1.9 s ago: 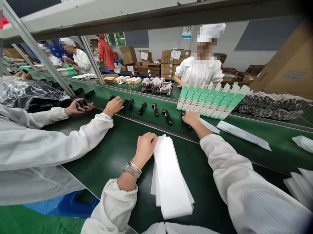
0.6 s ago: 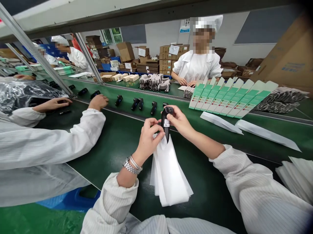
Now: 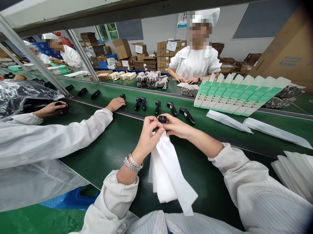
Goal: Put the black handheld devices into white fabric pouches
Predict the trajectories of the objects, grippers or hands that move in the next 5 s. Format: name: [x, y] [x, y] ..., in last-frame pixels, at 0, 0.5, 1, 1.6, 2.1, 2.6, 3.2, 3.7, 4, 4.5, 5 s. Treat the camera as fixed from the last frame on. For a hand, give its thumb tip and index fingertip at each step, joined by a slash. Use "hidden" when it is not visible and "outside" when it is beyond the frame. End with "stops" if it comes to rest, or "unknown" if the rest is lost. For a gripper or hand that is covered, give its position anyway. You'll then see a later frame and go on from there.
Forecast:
black handheld device: [163, 122] [172, 117] [172, 130] [205, 143] [205, 143] [205, 143] [205, 143] [205, 143] [205, 143] [205, 143] [199, 152]
black handheld device: [187, 116] [187, 116] [187, 116] [187, 116] [187, 116] [218, 109] [174, 120] hidden hidden hidden hidden
black handheld device: [172, 108] [172, 108] [172, 108] [172, 108] [172, 108] [172, 108] [172, 108] [172, 108] [172, 108] [226, 115] [196, 137]
black handheld device: [157, 107] [157, 107] [157, 107] [157, 107] [157, 107] [157, 107] [157, 107] [157, 107] [157, 107] [217, 112] [192, 144]
white fabric pouch: [176, 170] [170, 167] [161, 169] [169, 168] [181, 166] [179, 164] [185, 168] [194, 161] [270, 115] [280, 123] [280, 123]
left hand: [162, 128]/[162, 130] [162, 136]/[161, 137] [162, 135]/[163, 139] [164, 135]/[162, 138] [160, 136]/[157, 140] [161, 139]/[161, 143] [171, 140]/[171, 141] [168, 130]/[167, 132] [155, 133]/[155, 136] [154, 135]/[154, 137] [155, 137]/[152, 133]
right hand: [160, 128]/[159, 120] [174, 108]/[177, 100] [169, 123]/[166, 114] [175, 131]/[170, 127] [176, 122]/[175, 123] [218, 102]/[225, 95] [171, 118]/[173, 106] [175, 135]/[171, 137] [224, 100]/[225, 104] [214, 116]/[219, 115] [192, 147]/[193, 145]

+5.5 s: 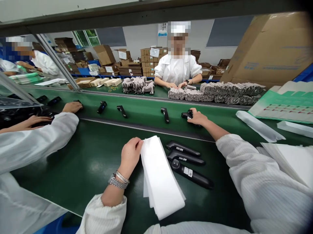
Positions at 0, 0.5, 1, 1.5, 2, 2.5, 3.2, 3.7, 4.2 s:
black handheld device: [191, 115] [179, 133] [152, 126] [158, 124] [163, 122] hidden hidden hidden hidden
black handheld device: [185, 116] [181, 149] stops
black handheld device: [165, 115] [165, 115] [165, 115] [165, 115] [165, 115] [165, 115] [202, 115] [157, 122] hidden
white fabric pouch: [161, 175] [160, 177] [162, 179] [155, 167] [153, 176] [169, 143] [235, 120] stops
white fabric pouch: hidden hidden hidden hidden hidden hidden [159, 177] [160, 177] [173, 124]
left hand: [142, 142]/[142, 147] [142, 141]/[144, 145] [151, 145]/[150, 146] [148, 132]/[148, 134] [154, 143]/[152, 145] [143, 129]/[143, 133] [142, 141]/[144, 146] [154, 143]/[153, 145] [144, 137]/[142, 139]
right hand: [187, 121]/[191, 111] [178, 133]/[176, 128] [154, 122]/[158, 107] [150, 129]/[147, 130] [175, 102]/[166, 101] [160, 117]/[157, 123] [198, 115]/[201, 111] [158, 118]/[162, 105] [170, 106]/[166, 111]

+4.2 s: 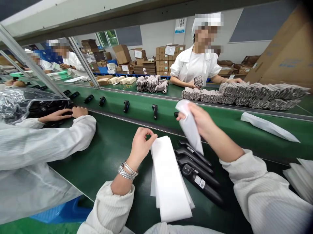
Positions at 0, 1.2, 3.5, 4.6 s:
black handheld device: [177, 115] [161, 134] hidden hidden
white fabric pouch: [190, 126] [268, 135] stops
white fabric pouch: [170, 177] [167, 168] hidden hidden
left hand: [155, 136]/[153, 137] [160, 131]/[161, 134] [154, 139]/[155, 144] [157, 135]/[157, 137]
right hand: [185, 106]/[180, 110] [162, 133]/[159, 129] unknown

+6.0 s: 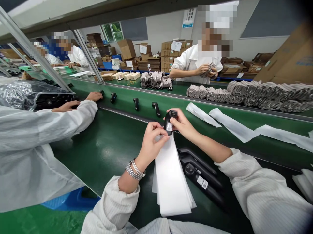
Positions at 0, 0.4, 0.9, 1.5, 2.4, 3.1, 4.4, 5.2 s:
black handheld device: [198, 159] [198, 159] [198, 159] [198, 159] [198, 159] [198, 159] [197, 159] [172, 119]
black handheld device: [156, 109] [156, 109] [167, 110] [170, 120] hidden hidden hidden hidden
black handheld device: [136, 103] [136, 103] [136, 103] [136, 103] [136, 103] [163, 115] hidden hidden
white fabric pouch: [171, 174] [185, 128] [203, 121] [203, 121] [203, 121] [203, 121] [203, 121] hidden
white fabric pouch: hidden [171, 174] [171, 175] [171, 175] [185, 116] [275, 139] stops
white fabric pouch: hidden hidden hidden hidden [169, 175] [168, 175] [206, 119] [206, 119]
left hand: [167, 136]/[167, 137] [158, 132]/[156, 132] [159, 134]/[160, 139] [164, 138]/[164, 139] [157, 139]/[156, 140] [157, 134]/[159, 137] [156, 135]/[157, 140] [164, 140]/[165, 142]
right hand: [170, 118]/[168, 113] [178, 106]/[177, 113] [167, 115]/[168, 109] [168, 123]/[173, 105] [168, 100]/[170, 100] [167, 116]/[175, 98] [189, 156]/[182, 151] [176, 113]/[177, 103]

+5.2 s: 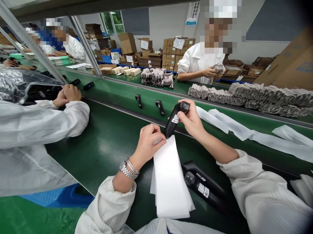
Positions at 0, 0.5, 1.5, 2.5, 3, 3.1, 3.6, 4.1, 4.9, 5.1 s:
black handheld device: [202, 177] [202, 177] [202, 177] [202, 177] [202, 177] [202, 177] [202, 177] [187, 148] hidden hidden
black handheld device: [160, 107] [160, 107] [171, 115] hidden hidden hidden hidden hidden hidden hidden
black handheld device: [138, 101] [138, 101] [138, 101] [163, 105] [167, 122] [164, 129] hidden hidden hidden hidden
white fabric pouch: [170, 177] [168, 170] [266, 135] [266, 135] [266, 135] [266, 135] [266, 135] [266, 135] [266, 135] hidden
white fabric pouch: hidden hidden [169, 178] [268, 139] stops
white fabric pouch: hidden hidden hidden [167, 177] [170, 175] [168, 172] [189, 117] [247, 126] stops
white fabric pouch: hidden hidden hidden hidden hidden hidden [170, 175] [168, 176] [174, 151] [188, 118]
left hand: [165, 140]/[165, 141] [157, 130]/[157, 132] [162, 138]/[162, 138] [156, 134]/[157, 139] [164, 135]/[164, 137] [162, 132]/[163, 134] [159, 141]/[154, 138] [157, 134]/[158, 139] [157, 130]/[157, 134] [159, 139]/[154, 141]
right hand: [179, 111]/[180, 101] [162, 135]/[159, 140] [170, 119]/[179, 99] [164, 109]/[165, 102] [168, 126]/[168, 111] [165, 133]/[161, 128] [179, 112]/[179, 108] [187, 140]/[182, 133] [165, 126]/[167, 130] [180, 104]/[180, 105]

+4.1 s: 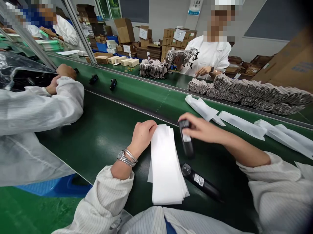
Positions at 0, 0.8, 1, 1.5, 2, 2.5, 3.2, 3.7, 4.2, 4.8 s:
black handheld device: [201, 182] [201, 182] [201, 182] [198, 176] [182, 127] [161, 124] hidden hidden hidden hidden
black handheld device: [113, 84] [113, 84] [113, 84] [113, 84] [113, 84] [113, 84] [113, 84] [143, 91] [185, 92] [183, 104]
white fabric pouch: [165, 165] [173, 141] [186, 111] [225, 125] stops
white fabric pouch: hidden hidden [166, 166] [164, 165] [165, 166] [167, 164] [190, 107] stops
left hand: [155, 126]/[156, 131] [156, 122]/[155, 126] [157, 132]/[152, 133] [155, 131]/[152, 134] [156, 128]/[156, 132] [161, 127]/[161, 129] [153, 133]/[153, 136] [155, 129]/[158, 133] [158, 128]/[158, 129] [158, 126]/[159, 129]
right hand: [184, 133]/[180, 125] [164, 118]/[165, 123] [179, 97]/[179, 98] [187, 171]/[183, 164] [185, 118]/[183, 111] [162, 118]/[157, 119] [163, 104]/[161, 95] [148, 97]/[148, 96] [168, 115]/[179, 91] [163, 121]/[163, 104]

